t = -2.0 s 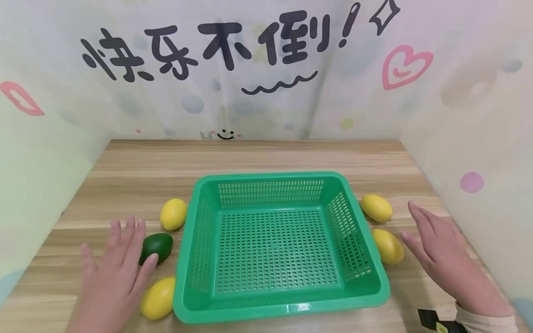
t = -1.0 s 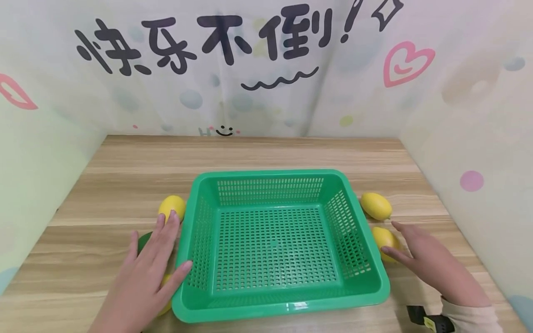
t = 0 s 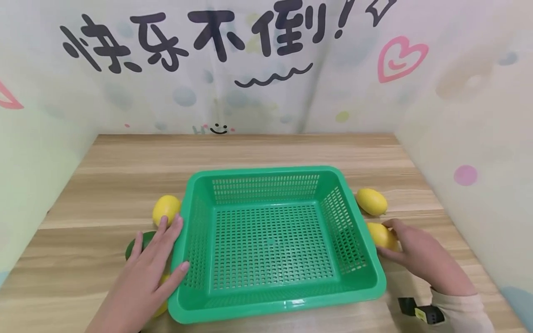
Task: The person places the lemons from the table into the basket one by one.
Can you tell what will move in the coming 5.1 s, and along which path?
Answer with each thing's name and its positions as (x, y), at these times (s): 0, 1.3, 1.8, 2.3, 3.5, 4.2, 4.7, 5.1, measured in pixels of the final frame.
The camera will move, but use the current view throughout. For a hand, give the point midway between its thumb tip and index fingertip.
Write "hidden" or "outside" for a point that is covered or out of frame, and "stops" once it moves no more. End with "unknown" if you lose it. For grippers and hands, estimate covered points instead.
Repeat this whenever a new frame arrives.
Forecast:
yellow lemon: (381, 237) (392, 222) (390, 218) (382, 215) (369, 205) (359, 203) (355, 200) (350, 197)
right hand: (378, 237) (389, 223) (387, 218) (379, 215) (366, 207) (356, 204) (352, 203) (348, 200)

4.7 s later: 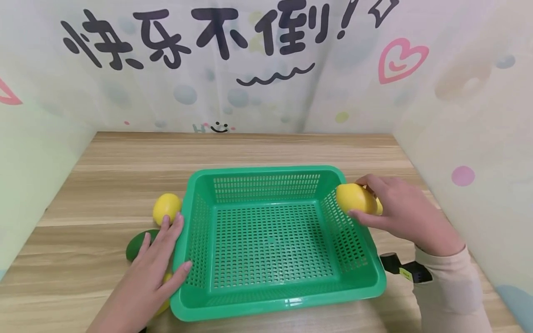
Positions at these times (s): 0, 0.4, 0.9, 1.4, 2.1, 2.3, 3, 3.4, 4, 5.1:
yellow lemon: (356, 200) (351, 196) (342, 194) (333, 193) (327, 190) (328, 189) (313, 187) (308, 185) (294, 190) (275, 196)
right hand: (353, 202) (349, 200) (341, 198) (333, 196) (327, 194) (326, 193) (313, 190) (307, 189) (293, 191) (274, 198)

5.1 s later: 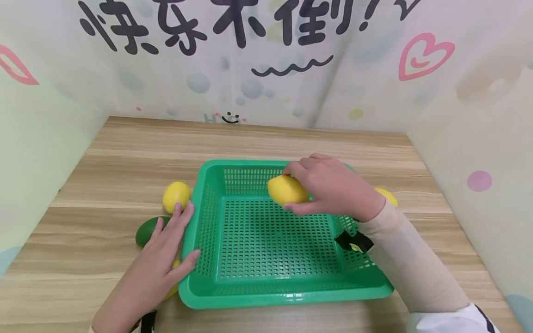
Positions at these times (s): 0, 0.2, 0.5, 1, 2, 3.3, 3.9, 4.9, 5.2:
yellow lemon: (287, 191) (283, 191) (278, 192) (273, 195) (262, 201) (258, 204) (255, 208) (255, 211) (253, 213)
right hand: (286, 193) (281, 193) (276, 193) (270, 196) (259, 202) (254, 205) (252, 210) (251, 213) (251, 215)

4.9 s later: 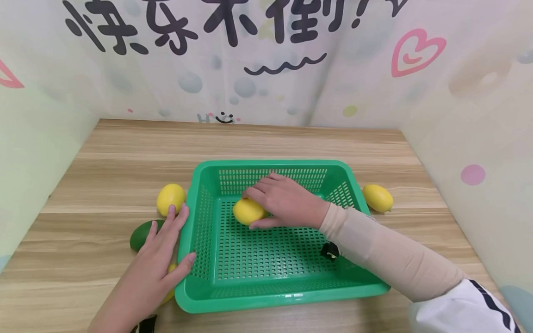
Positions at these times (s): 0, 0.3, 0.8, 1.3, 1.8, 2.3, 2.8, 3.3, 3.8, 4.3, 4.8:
right hand: (247, 214) (247, 216) (246, 221) (247, 220) (250, 222) (255, 216) (263, 206) (275, 183) (291, 169) (303, 167) (311, 174)

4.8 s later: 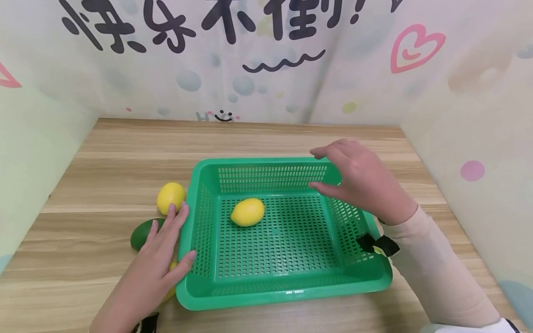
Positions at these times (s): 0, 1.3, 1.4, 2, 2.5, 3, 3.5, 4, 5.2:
right hand: (311, 171) (351, 174) (353, 175) (360, 180) (365, 181) (369, 190) (364, 204) (355, 214) (359, 241)

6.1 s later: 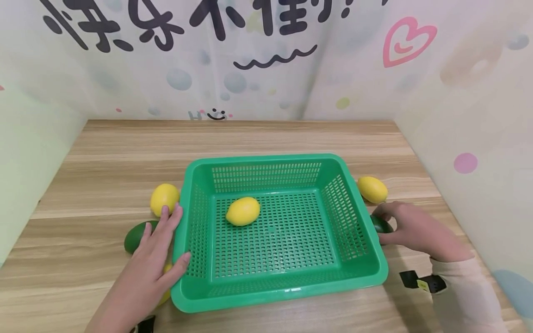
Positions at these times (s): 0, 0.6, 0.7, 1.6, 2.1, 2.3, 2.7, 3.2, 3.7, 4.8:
dark green lemon: (381, 227) (396, 214) (396, 215) (393, 207) (390, 203) (389, 201) (386, 199) (382, 195) (376, 192) (364, 186)
right hand: (370, 231) (388, 218) (388, 218) (385, 210) (382, 205) (381, 205) (379, 203) (375, 200) (369, 197) (359, 191)

